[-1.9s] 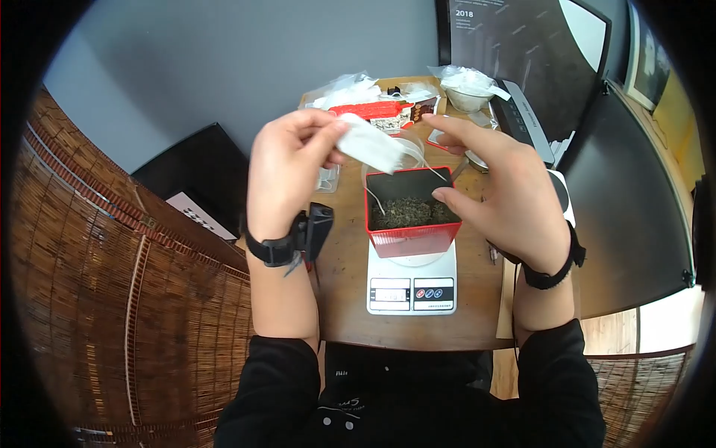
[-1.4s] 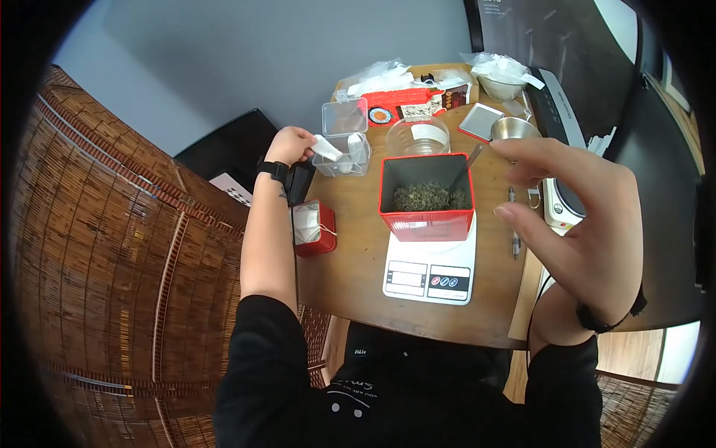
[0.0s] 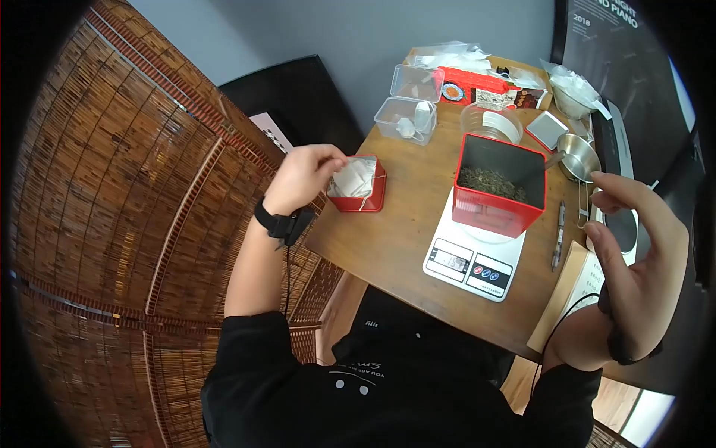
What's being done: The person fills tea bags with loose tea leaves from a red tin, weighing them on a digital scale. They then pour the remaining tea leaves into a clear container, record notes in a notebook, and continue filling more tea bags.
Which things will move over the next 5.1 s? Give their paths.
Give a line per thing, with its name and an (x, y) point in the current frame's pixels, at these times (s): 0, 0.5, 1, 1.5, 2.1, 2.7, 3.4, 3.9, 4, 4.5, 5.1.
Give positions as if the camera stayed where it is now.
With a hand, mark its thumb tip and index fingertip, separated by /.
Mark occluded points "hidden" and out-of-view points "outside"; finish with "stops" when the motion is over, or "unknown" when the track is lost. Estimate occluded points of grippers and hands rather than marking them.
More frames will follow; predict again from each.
white drawstring tea bag: (423, 116) (423, 116) hidden hidden (527, 168) (516, 182) (501, 183) (522, 197) (522, 195) (507, 229) (514, 226)
left hand: (339, 166)/(342, 163) (346, 179)/(347, 177) (420, 107)/(415, 104) (463, 79)/(449, 64) (526, 174)/(534, 121) (519, 176)/(517, 155) (502, 174)/(500, 156) (508, 166)/(500, 152) (512, 163)/(506, 149) (493, 203)/(483, 180) (506, 199)/(509, 181)
right hand: (593, 232)/(600, 179) (579, 229)/(583, 182) (581, 233)/(586, 190) (573, 204)/(583, 165) (554, 161)/(566, 145) (528, 170)/(548, 158) (522, 176)/(544, 161) (532, 174)/(554, 158) (532, 169)/(553, 144) (518, 206)/(531, 188) (531, 201)/(536, 181)

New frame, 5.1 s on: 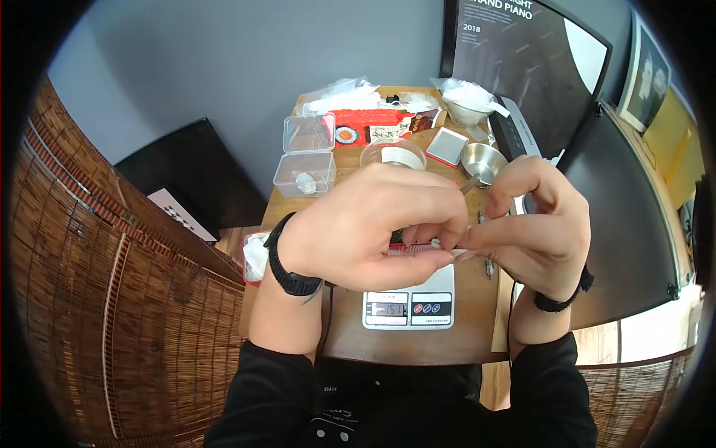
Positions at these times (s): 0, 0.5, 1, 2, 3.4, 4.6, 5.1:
white drawstring tea bag: (445, 263) (440, 267) (435, 260) (439, 248) (413, 194) (429, 197) (423, 200)
left hand: (441, 258)/(442, 240) (433, 245)/(429, 233) (430, 242)/(425, 230) (423, 247)/(417, 228) (415, 207)/(418, 178) (414, 181)/(407, 174) (409, 178)/(404, 170)
right hand: (466, 248)/(470, 231) (457, 257)/(467, 230) (452, 260)/(469, 235) (450, 255)/(473, 231) (439, 190)/(441, 173) (448, 184)/(452, 170) (466, 192)/(448, 145)

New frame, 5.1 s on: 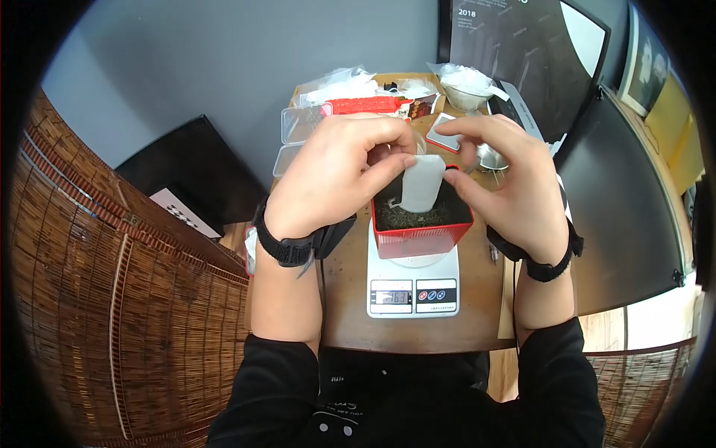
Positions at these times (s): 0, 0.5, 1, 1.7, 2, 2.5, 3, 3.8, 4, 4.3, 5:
white drawstring tea bag: (422, 184) (419, 176) (418, 163) (420, 176) (420, 171) (418, 164) (420, 171) (431, 172) (409, 146) (278, 161) (277, 241)
left hand: (406, 161)/(401, 153) (404, 149)/(401, 145) (409, 152)/(405, 149) (406, 151)/(405, 147) (406, 148)/(404, 146) (406, 142)/(404, 143) (404, 143)/(402, 142) (427, 150)/(413, 144) (395, 119)/(386, 120) (253, 154)/(252, 156) (264, 246)/(262, 246)
right hand: (466, 174)/(444, 125) (472, 172)/(453, 124) (457, 191)/(429, 131) (464, 183)/(434, 130) (469, 187)/(441, 122) (453, 206)/(429, 116) (460, 193)/(438, 115) (445, 188)/(433, 148) (452, 192)/(450, 175) (472, 196)/(475, 170) (499, 229)/(504, 195)

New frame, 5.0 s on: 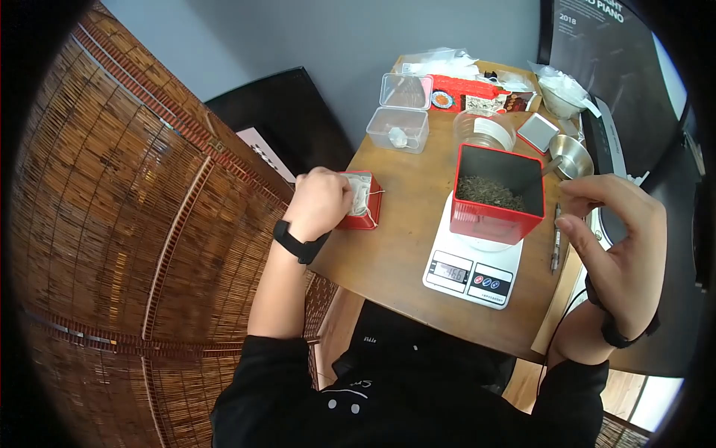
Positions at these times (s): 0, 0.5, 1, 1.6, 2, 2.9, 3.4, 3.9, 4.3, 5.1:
white drawstring tea bag: (357, 193) hidden hidden (346, 179) stops
white drawstring tea bag: (397, 137) (397, 137) (439, 143) (517, 161) (523, 160) (508, 199) (513, 184) (511, 192) (508, 203) (510, 217)
left hand: (344, 192)/(342, 192) (392, 137)/(400, 126) (395, 132)/(396, 128) (532, 164)/(545, 121) (521, 158)/(533, 113) (505, 187)/(508, 162) (507, 182)/(511, 158) (493, 170)/(494, 155) (507, 176)/(509, 162) (501, 186)/(503, 177)
right hand: (564, 224)/(574, 191) (588, 237)/(601, 200) (586, 234)/(598, 202) (550, 167)/(555, 116) (548, 150)/(549, 112) (558, 173)/(570, 151) (538, 179)/(550, 170) (542, 183)/(544, 169) (529, 195)/(538, 181) (528, 194)/(545, 181)

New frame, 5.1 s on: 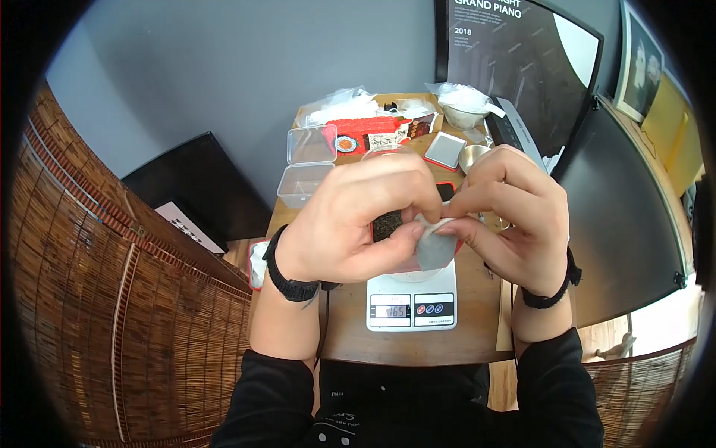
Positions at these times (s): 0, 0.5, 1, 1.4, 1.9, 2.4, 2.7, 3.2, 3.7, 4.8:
white drawstring tea bag: (434, 244) (423, 248) (422, 176) (393, 204) (400, 200) (401, 199) (405, 201) (413, 207) (409, 206) (415, 199)
left hand: (414, 229)/(414, 220) (411, 235)/(399, 222) (404, 205)/(416, 158) (372, 206)/(393, 189) (384, 203)/(399, 181) (384, 206)/(404, 189) (394, 212)/(409, 187) (396, 194)/(401, 180) (393, 198)/(408, 174) (393, 195)/(402, 178)
right hand: (443, 227)/(457, 211) (434, 249)/(453, 224) (446, 177)/(461, 174) (440, 225)/(432, 170) (434, 246)/(428, 197) (420, 223)/(431, 205) (426, 207)/(429, 198) (429, 200)/(433, 198) (432, 200)/(436, 194) (425, 198)/(434, 189)

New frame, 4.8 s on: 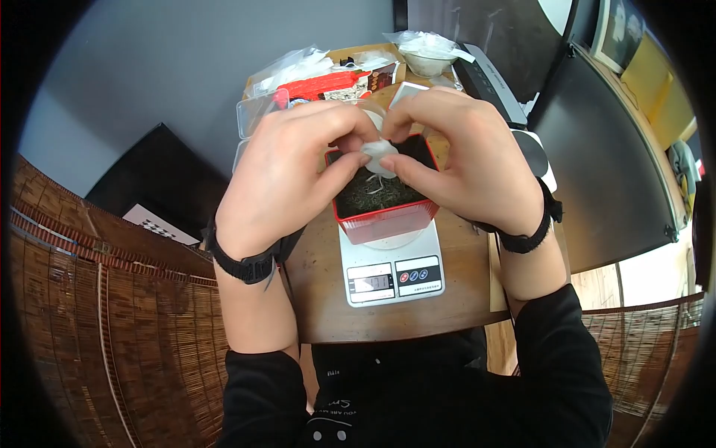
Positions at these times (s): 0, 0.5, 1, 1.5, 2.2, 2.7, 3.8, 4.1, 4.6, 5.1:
white drawstring tea bag: (379, 158) (371, 177) (374, 184) (364, 177) (367, 178) (370, 179) (378, 170) (371, 160) (368, 169) (369, 167)
left hand: (351, 156)/(359, 134) (366, 159)/(371, 135) (367, 159)/(364, 146) (354, 164)/(361, 148) (358, 165)/(361, 152) (358, 168)/(362, 156) (363, 155)/(364, 143) (358, 146)/(356, 126) (357, 155)/(359, 140) (358, 157)/(361, 146)
right hand: (391, 155)/(401, 143) (392, 152)/(398, 145) (395, 159)/(403, 151) (631, 239)/(641, 182) (672, 362)/(675, 345) unknown

